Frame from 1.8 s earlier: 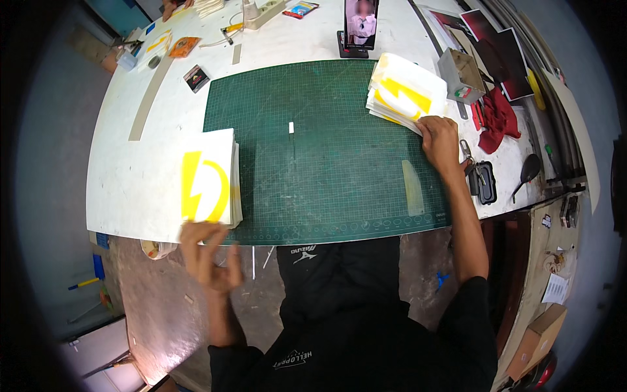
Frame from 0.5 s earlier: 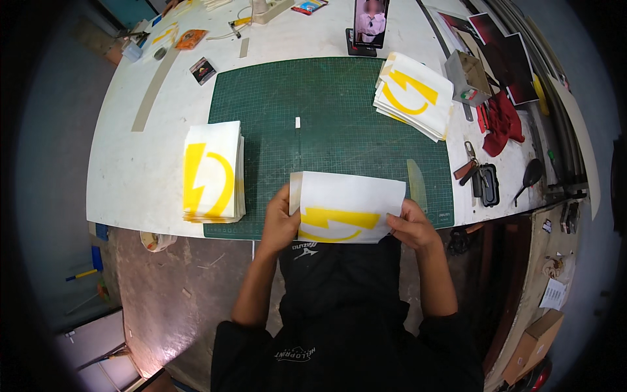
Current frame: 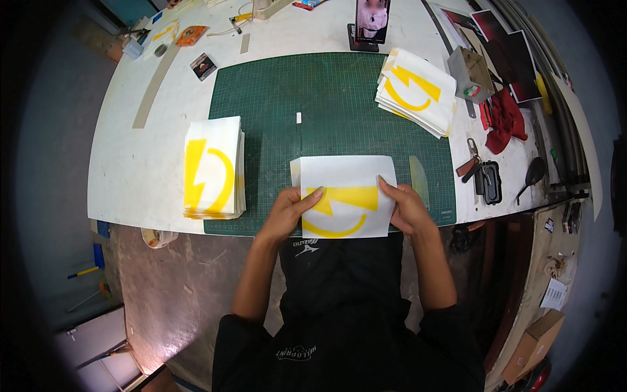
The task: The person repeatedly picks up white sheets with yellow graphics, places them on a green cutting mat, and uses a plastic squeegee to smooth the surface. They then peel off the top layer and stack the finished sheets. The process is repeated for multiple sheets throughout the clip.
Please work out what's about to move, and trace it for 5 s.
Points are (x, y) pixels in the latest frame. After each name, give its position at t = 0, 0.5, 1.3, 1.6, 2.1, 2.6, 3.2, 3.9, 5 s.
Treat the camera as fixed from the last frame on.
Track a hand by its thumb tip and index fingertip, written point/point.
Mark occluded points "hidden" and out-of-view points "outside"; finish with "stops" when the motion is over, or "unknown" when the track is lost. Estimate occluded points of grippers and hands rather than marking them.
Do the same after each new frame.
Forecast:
white paper bag with yellow logo: (345, 196) (344, 162) (340, 154) (337, 154) (336, 164) (340, 158) stops
left hand: (315, 189)/(327, 196) (327, 194)/(316, 155) (319, 167)/(296, 141) (332, 199)/(342, 182) (313, 225)/(306, 198) (317, 217)/(310, 191) (318, 217)/(308, 191) (331, 225)/(321, 198) (331, 223)/(322, 198)
right hand: (381, 179)/(365, 186) (374, 189)/(385, 159) (367, 163)/(385, 147) (370, 163)/(388, 146) (357, 209)/(354, 195) (346, 212)/(337, 194) (335, 211)/(325, 194) (328, 202)/(319, 182) (316, 166)/(317, 135)

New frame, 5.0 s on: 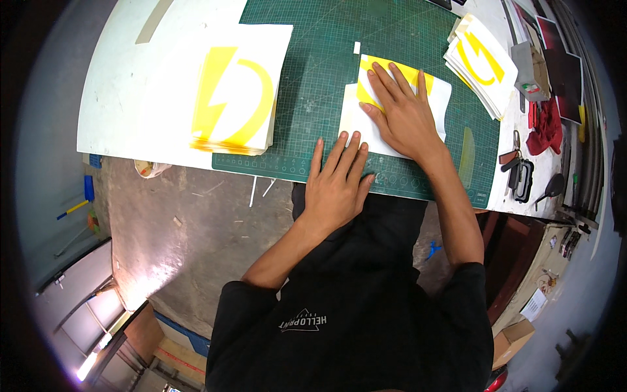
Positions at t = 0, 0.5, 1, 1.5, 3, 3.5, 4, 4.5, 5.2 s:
left hand: (369, 177)/(365, 146) (360, 148)/(360, 109) (349, 150)/(365, 60) (348, 160)/(361, 65) stops
right hand: (364, 108)/(371, 73) (363, 105)/(370, 72) (360, 101)/(371, 54) (461, 148)/(466, 143) (359, 138)/(375, 105) (354, 120)/(369, 88) (374, 128)/(386, 97) (434, 125)/(427, 108) (392, 127)/(373, 104)

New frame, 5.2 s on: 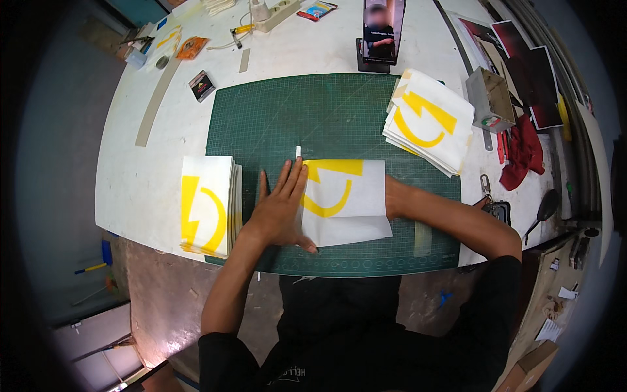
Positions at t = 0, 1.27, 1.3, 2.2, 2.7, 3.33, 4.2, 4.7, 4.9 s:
translucent plastic squeegee: (422, 236) (422, 236) (422, 236) (328, 254) (399, 246) (316, 269) (403, 168) (342, 171) (416, 175)
right hand: (347, 213)/(325, 197) (381, 213)/(374, 194) (385, 212)/(381, 193) (341, 266)/(343, 249) (405, 260)/(417, 244) (330, 282)/(330, 267) (395, 181)/(398, 163) (352, 184)/(352, 164) (416, 187)/(424, 169)

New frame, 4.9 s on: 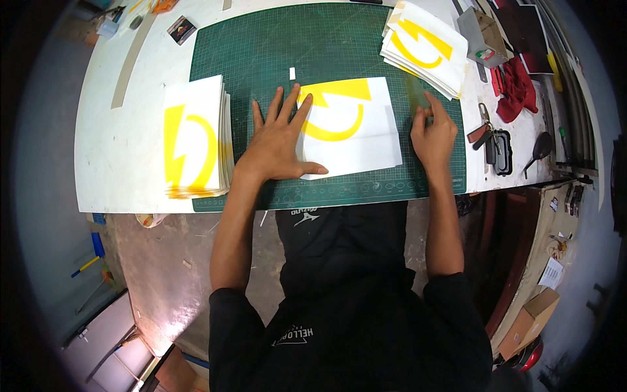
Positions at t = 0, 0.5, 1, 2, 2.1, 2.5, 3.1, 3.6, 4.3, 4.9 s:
white paper bag with yellow logo: (346, 126) (346, 127) (345, 134) (345, 143) stops
translucent plastic squeegee: (416, 98) (432, 120) stops
right hand: (417, 110)/(424, 92) (378, 153)/(367, 137) (377, 162)/(369, 149) unknown

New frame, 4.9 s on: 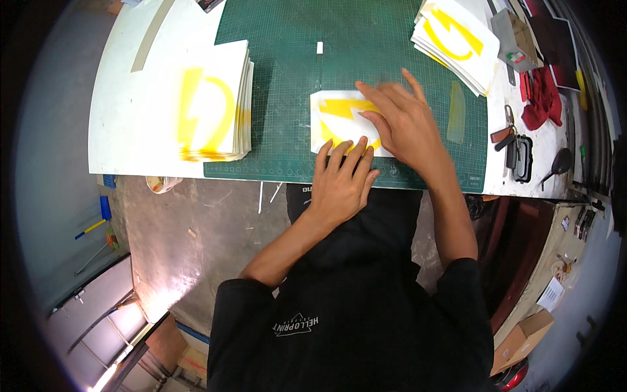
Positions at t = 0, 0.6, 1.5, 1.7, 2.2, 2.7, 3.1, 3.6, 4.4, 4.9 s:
white paper bag with yellow logo: (362, 123) (367, 124) (364, 129) (349, 118) (384, 107) (379, 102) (376, 100) (387, 114) (370, 126) (366, 127)
translucent plastic squeegee: (457, 113) (457, 113) (437, 117) (431, 102) hidden hidden hidden hidden (434, 111) (388, 105)
left hand: (373, 171)/(370, 148) (368, 148)/(340, 98) (364, 149)/(330, 102) (355, 154)/(306, 110) (393, 126)/(359, 79) (386, 125)/(356, 76) (382, 125)/(351, 74) (386, 140)/(345, 93) (372, 151)/(336, 109) (372, 155)/(336, 107)
right hand: (368, 109)/(365, 92) (355, 130)/(357, 98) (436, 123)/(450, 119) (435, 123)/(440, 111) (444, 91)/(448, 81) (435, 89)/(443, 76) (434, 91)/(439, 76) (435, 113)/(438, 87) (437, 120)/(435, 96) (399, 122)/(401, 98)

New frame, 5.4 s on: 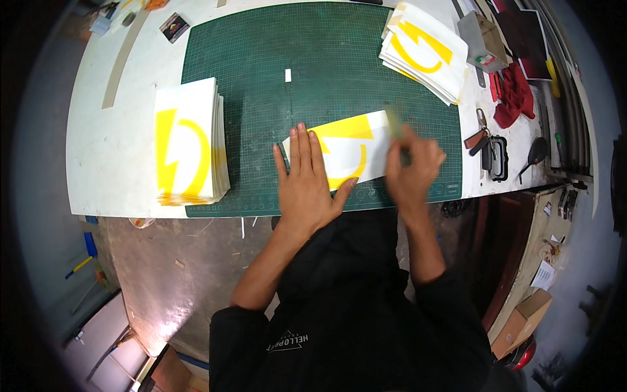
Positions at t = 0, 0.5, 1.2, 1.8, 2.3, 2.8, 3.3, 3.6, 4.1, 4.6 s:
white paper bag with yellow logo: (341, 152) (355, 155) (356, 158) (340, 141) (339, 137) (337, 137) (343, 139) (178, 111) (179, 144) (179, 144)
translucent plastic squeegee: (397, 127) (429, 152) (337, 229) (359, 201) (399, 169) (389, 193) (416, 166) (415, 166) (431, 171) (431, 171)
left hand: (350, 175)/(308, 132) (348, 174)/(323, 144) (356, 151)/(361, 129) (339, 161)/(337, 132) (335, 181)/(342, 135) (334, 170)/(337, 129) (343, 185)/(344, 172) (176, 173)/(173, 161) (196, 206)/(177, 183) (319, 181)/(318, 146)
right hand: (391, 144)/(394, 132) (414, 166)/(419, 151) (357, 224)/(345, 215) (366, 201)/(358, 193) (399, 174)/(402, 160) (386, 198)/(390, 187) (429, 149)/(444, 136) (431, 151)/(441, 140) (429, 91)/(437, 76) (432, 107)/(430, 99)

